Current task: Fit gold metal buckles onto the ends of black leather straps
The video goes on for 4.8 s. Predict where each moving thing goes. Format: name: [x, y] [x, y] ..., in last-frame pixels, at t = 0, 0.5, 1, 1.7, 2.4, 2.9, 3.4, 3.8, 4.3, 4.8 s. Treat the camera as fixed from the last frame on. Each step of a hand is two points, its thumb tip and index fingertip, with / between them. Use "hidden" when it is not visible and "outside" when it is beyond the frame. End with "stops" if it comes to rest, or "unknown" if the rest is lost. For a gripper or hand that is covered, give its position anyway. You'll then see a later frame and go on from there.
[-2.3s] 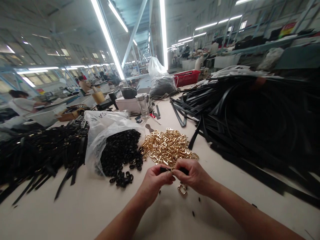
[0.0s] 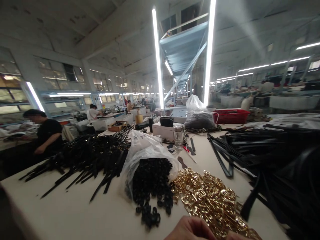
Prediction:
short black leather strap: hidden [221, 231] [219, 221] [222, 200] [217, 206] [213, 209] [210, 210] [208, 209] stops
small black keeper loop: hidden hidden hidden hidden [183, 204] [202, 220] [206, 224] [211, 228] [214, 233] [216, 236]

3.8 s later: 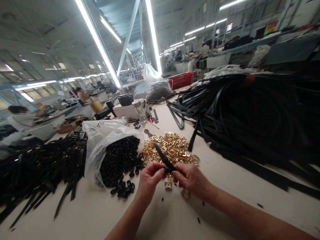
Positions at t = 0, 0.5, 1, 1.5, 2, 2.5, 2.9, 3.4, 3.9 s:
short black leather strap: [165, 159] [163, 160] [164, 160] [167, 158] [161, 164] [156, 167] [157, 164] hidden hidden
left hand: [166, 169]/[164, 168] [170, 174]/[169, 172] [172, 176]/[170, 172] [171, 173]/[169, 171] [160, 163]/[161, 165] [168, 170]/[168, 169] [171, 171]/[172, 170] unknown

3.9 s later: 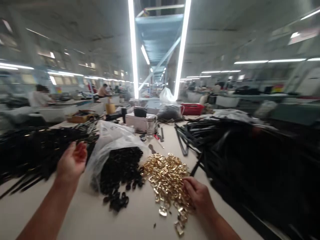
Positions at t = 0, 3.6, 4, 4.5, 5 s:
short black leather strap: hidden [179, 197] [181, 196] [176, 200] [179, 205]
left hand: [82, 145]/[85, 142] [162, 190]/[162, 186] [164, 186]/[161, 188] [164, 187]/[157, 191] [169, 192]/[164, 198]
right hand: [186, 181]/[183, 182] [197, 202]/[193, 204] [197, 196]/[195, 202] [192, 207]/[188, 204] [176, 209]/[173, 201]

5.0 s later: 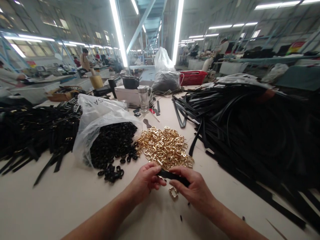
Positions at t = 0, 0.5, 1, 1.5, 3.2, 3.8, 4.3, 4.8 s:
short black leather strap: [174, 177] [177, 180] [180, 183] [180, 185] [203, 155] hidden hidden hidden
left hand: [163, 166]/[158, 171] [166, 172]/[164, 170] [172, 182]/[174, 181] [170, 180]/[168, 183] [199, 149]/[197, 150] [154, 107]/[159, 102] [156, 181]/[166, 184] [158, 177]/[166, 179]
right hand: [171, 180]/[167, 173] [174, 181]/[174, 185] [172, 182]/[172, 185] [172, 185]/[171, 188] [201, 154]/[199, 157] [244, 142]/[236, 139] [228, 164]/[224, 162] [230, 164]/[225, 165]

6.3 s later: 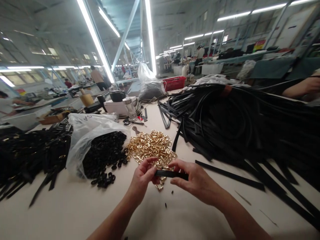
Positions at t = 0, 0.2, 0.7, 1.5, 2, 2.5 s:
gold metal buckle: hidden hidden [158, 175] [167, 177] [168, 171] [161, 172]
left hand: [158, 167]/[157, 161] [155, 166]/[155, 160] [156, 168]/[157, 160] [165, 179]/[168, 178] [158, 173]/[159, 186] [162, 171]/[162, 183]
right hand: [171, 179]/[167, 168] [171, 178]/[167, 166] [168, 179]/[167, 178] [169, 178]/[170, 182] [175, 176]/[176, 179] [168, 182]/[164, 175]

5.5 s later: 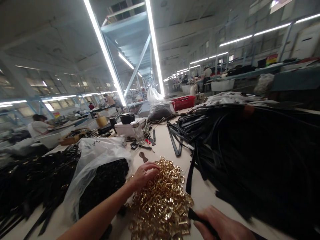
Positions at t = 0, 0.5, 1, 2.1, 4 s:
short black leather strap: hidden [209, 218] [207, 216] [193, 237] outside
pile of gold buckles: [161, 197] [161, 206] [159, 211] [150, 213] [150, 213]
left hand: [157, 167]/[160, 167] [183, 184]/[186, 177] [156, 201]/[159, 199] [111, 217]/[105, 219] outside

